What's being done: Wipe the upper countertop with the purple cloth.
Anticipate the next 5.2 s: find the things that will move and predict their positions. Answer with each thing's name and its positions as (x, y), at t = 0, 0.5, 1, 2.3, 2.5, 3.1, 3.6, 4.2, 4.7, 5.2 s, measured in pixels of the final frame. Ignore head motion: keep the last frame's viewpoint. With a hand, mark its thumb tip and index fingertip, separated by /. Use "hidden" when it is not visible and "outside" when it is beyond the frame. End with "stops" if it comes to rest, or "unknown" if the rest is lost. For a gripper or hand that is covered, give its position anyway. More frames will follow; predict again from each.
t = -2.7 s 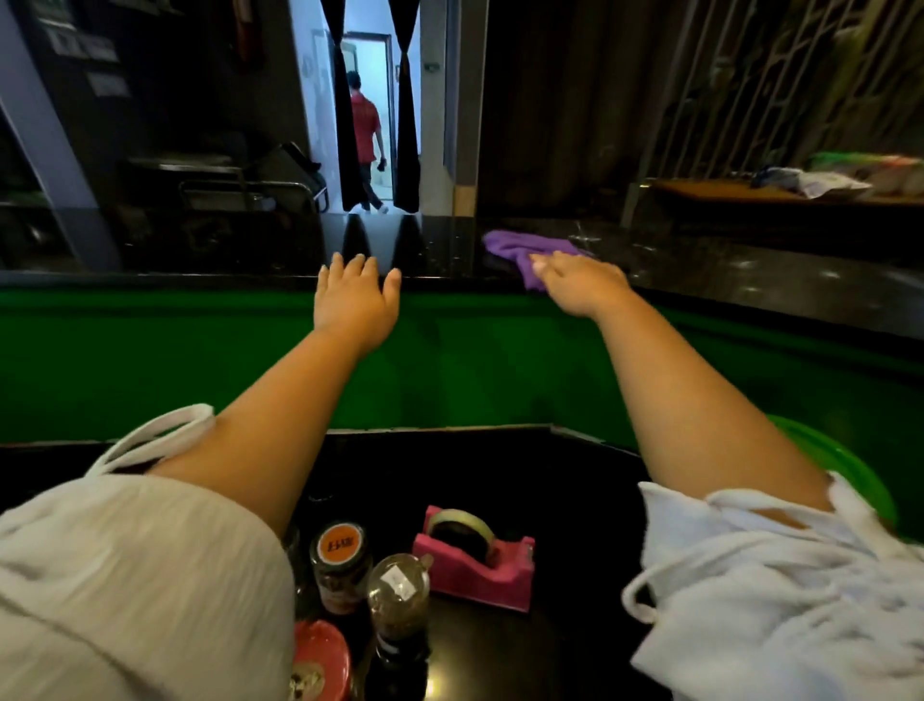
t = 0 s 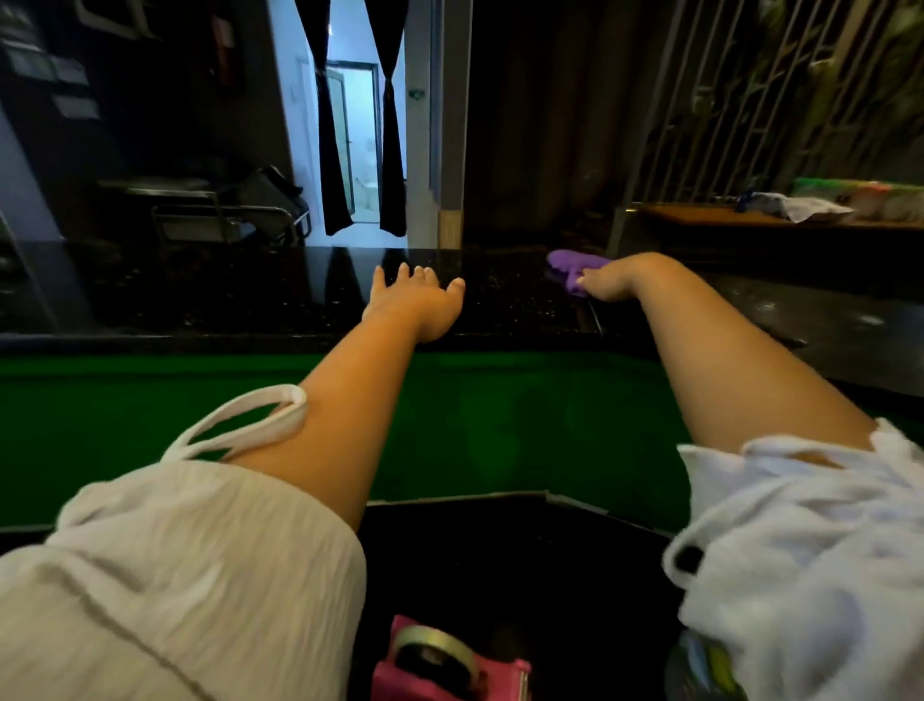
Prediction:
purple cloth: (575, 267) (485, 256) (509, 284) (834, 333) (688, 305) (896, 347) outside (839, 303) (675, 275) (867, 310)
left hand: (454, 281)/(425, 266) (451, 278)/(426, 262) (471, 280)/(441, 261) (590, 335)/(567, 303) (588, 334)/(566, 302) (604, 324)/(564, 288) (691, 296)/(650, 261) (690, 301)/(651, 279) (681, 300)/(644, 278) (676, 304)/(644, 280)
right hand: (574, 284)/(578, 280) (487, 266)/(513, 266) (515, 300)/(504, 288) (798, 344)/(794, 339) (660, 321)/(658, 319) (821, 359)/(819, 351) outside/(909, 333) (830, 313)/(837, 304) (682, 283)/(676, 273) (863, 322)/(855, 313)

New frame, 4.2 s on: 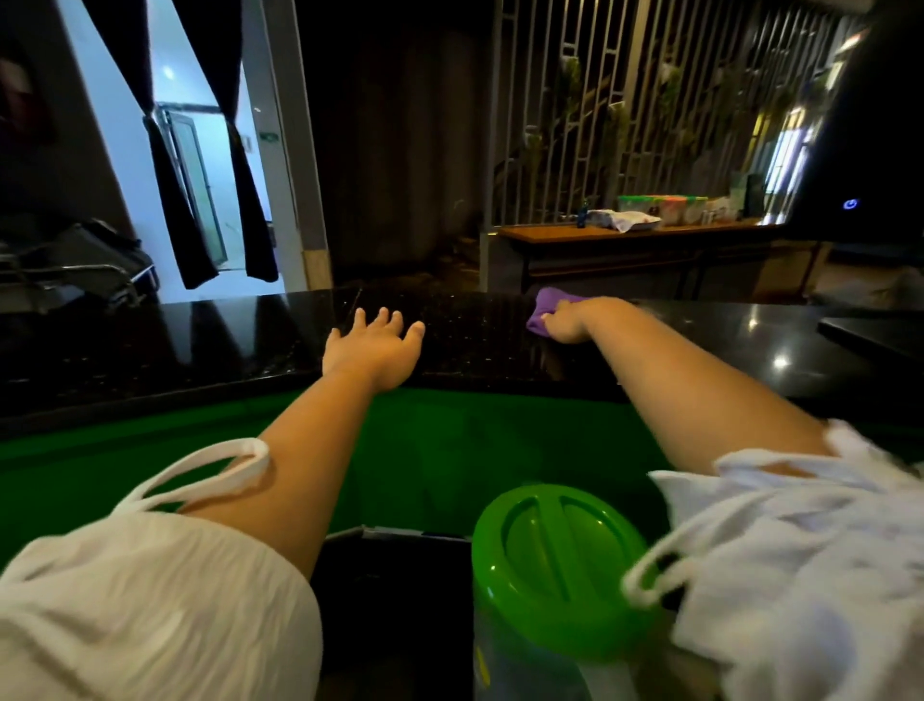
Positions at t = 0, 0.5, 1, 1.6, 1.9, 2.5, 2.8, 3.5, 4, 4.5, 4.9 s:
purple cloth: (553, 308) (430, 300) (573, 311) (725, 340) (667, 360) (688, 353) (790, 344) (791, 336) (817, 343) (794, 327) (627, 307)
left hand: (418, 325)/(399, 307) (413, 325)/(393, 307) (410, 329)/(394, 309) (547, 339)/(525, 314) (562, 341)/(526, 316) (560, 343)/(533, 317) (556, 346)/(537, 320) (553, 346)/(527, 324) (557, 342)/(527, 323) (554, 327)/(523, 308) (542, 326)/(516, 310)
right hand: (543, 318)/(558, 309) (430, 307)/(437, 297) (566, 322)/(572, 314) (698, 346)/(702, 330) (677, 369)/(650, 348) (691, 363)/(669, 348) (786, 349)/(776, 336) (787, 341)/(789, 332) (806, 356)/(802, 343) (782, 336)/(775, 326) (608, 325)/(621, 327)

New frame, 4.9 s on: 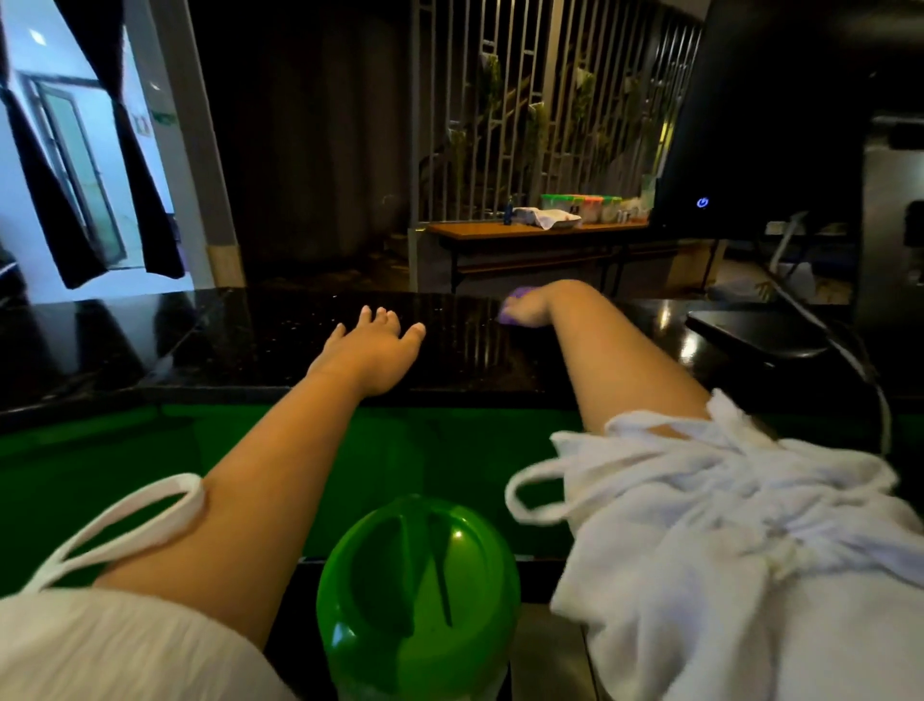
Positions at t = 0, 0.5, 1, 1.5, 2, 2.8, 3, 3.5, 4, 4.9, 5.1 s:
purple cloth: (517, 304) (559, 310) (512, 312) (445, 314) (605, 302) (565, 334) (617, 351) (259, 546) hidden hidden hidden
left hand: (415, 327)/(394, 310) (405, 339)/(398, 317) (418, 327)/(385, 317) (407, 323)/(385, 310) (413, 321)/(386, 309) (384, 369)/(361, 338) (369, 410)/(347, 375) outside unknown
right hand: (497, 322)/(515, 324) (549, 329)/(550, 330) unknown

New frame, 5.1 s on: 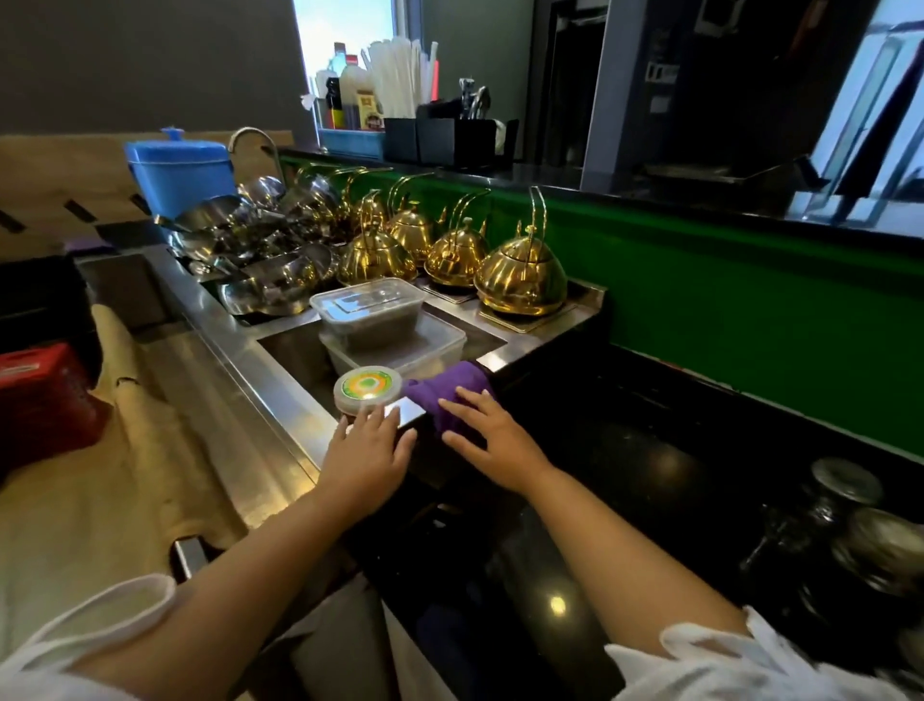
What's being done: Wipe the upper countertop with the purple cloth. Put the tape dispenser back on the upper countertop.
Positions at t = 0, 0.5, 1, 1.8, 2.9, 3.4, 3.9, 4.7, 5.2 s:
left hand: (411, 428)/(399, 401) (547, 450)/(536, 413) (783, 581)/(755, 518) unknown
right hand: (444, 435)/(440, 399) (581, 452)/(572, 417) (845, 608)/(824, 551) unknown

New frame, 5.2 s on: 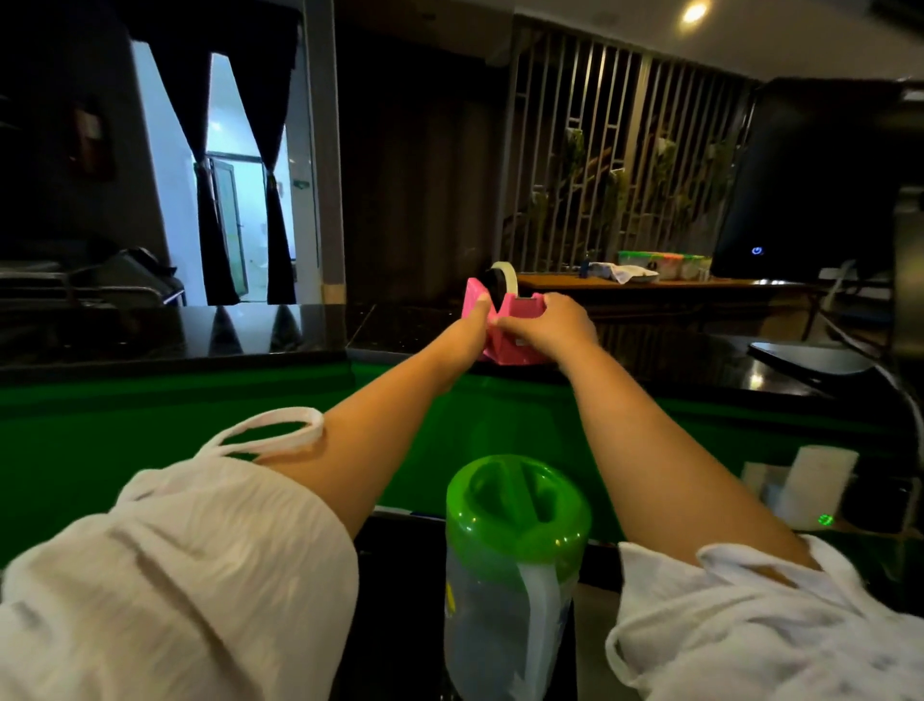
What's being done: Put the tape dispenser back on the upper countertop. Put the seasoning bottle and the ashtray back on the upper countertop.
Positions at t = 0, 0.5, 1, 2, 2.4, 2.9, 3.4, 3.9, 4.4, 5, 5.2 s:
pink tape dispenser: (504, 318) (494, 316) (490, 309) stops
chrome service bell: outside outside outside outside outside outside outside outside (614, 542) (701, 329) (680, 328)
left hand: (487, 293)/(510, 324) (475, 283)/(495, 316) (472, 305)/(482, 333) outside outside outside outside outside (519, 550)/(508, 481) (623, 366)/(605, 342) (611, 361)/(595, 336)
right hand: (489, 317)/(519, 315) (485, 330)/(504, 311) (486, 340)/(496, 325) (271, 677)/(265, 652) outside outside outside outside (578, 591)/(608, 487) (675, 345)/(706, 317) (655, 339)/(689, 317)

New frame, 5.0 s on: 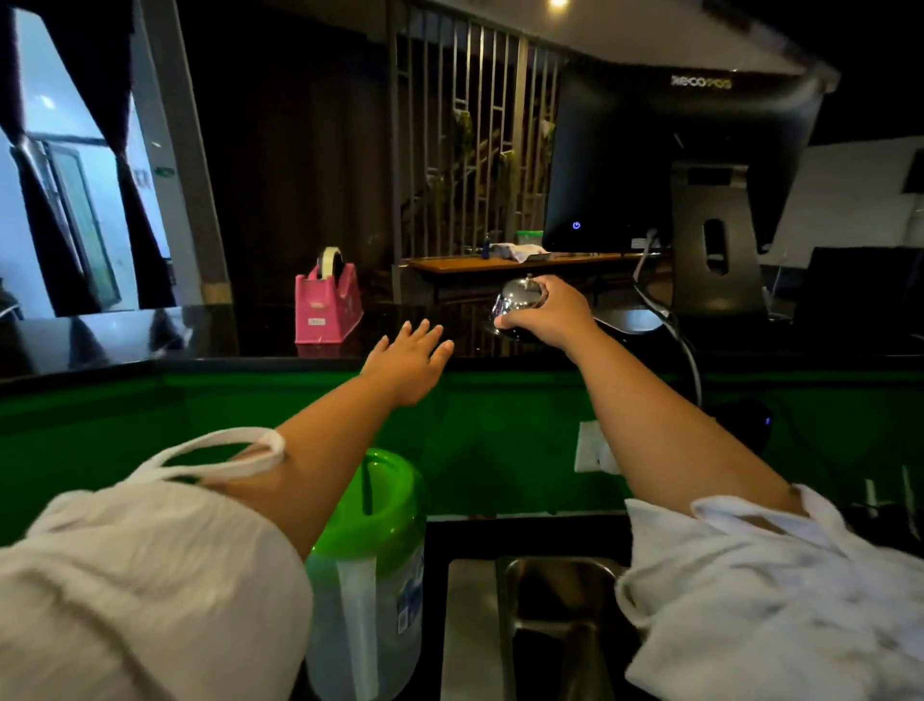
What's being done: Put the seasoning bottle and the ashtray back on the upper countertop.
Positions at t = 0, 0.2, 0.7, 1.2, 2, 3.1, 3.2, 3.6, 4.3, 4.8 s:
red ashtray: outside outside outside outside outside outside outside outside outside (68, 310)
left hand: (447, 345)/(437, 323) (442, 340)/(432, 317) (444, 341)/(433, 319) (434, 383)/(425, 365) outside outside outside outside outside (106, 315)/(49, 291)
right hand: (494, 319)/(526, 290) (488, 315)/(522, 291) (482, 319)/(531, 283) (473, 353)/(509, 311) outside outside outside outside (155, 341)/(182, 325) (176, 337)/(204, 324)

